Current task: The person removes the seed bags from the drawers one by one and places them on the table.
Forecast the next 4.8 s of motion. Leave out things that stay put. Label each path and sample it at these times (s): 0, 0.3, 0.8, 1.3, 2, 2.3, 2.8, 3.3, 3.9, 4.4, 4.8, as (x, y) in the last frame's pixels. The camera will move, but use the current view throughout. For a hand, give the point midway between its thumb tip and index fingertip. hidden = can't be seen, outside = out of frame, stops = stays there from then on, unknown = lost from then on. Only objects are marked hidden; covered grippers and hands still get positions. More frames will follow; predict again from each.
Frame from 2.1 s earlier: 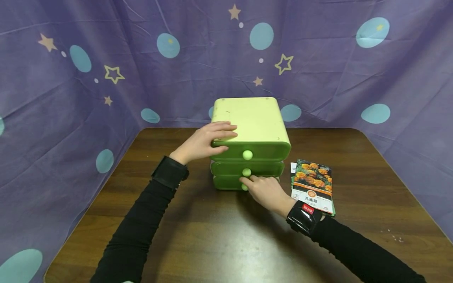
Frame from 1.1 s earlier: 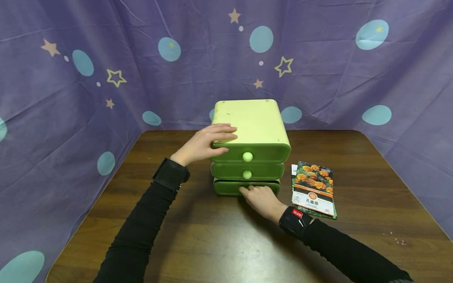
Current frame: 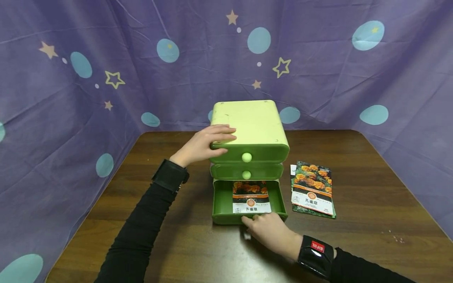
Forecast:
green plastic drawer with round knob: (249, 204) (249, 205) (250, 214) (251, 215) (246, 217) stops
marigold seed packet: (251, 194) (251, 194) (251, 194) (251, 194) (251, 194) (249, 208) (245, 209) (233, 209) (234, 208) (239, 206) (246, 212)
right hand: (253, 226) (254, 226) (254, 245) (253, 254) (259, 200) (267, 198) (260, 198) (259, 205) (253, 207) (264, 206) (272, 212)

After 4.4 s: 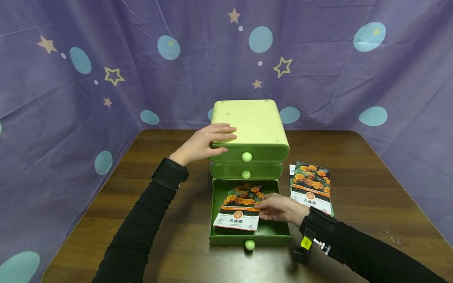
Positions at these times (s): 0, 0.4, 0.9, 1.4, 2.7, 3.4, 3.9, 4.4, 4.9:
marigold seed packet: (240, 206) (247, 211) (269, 224) (310, 213) hidden hidden (313, 196) stops
right hand: (264, 206) (272, 211) (287, 213) (325, 200) unknown

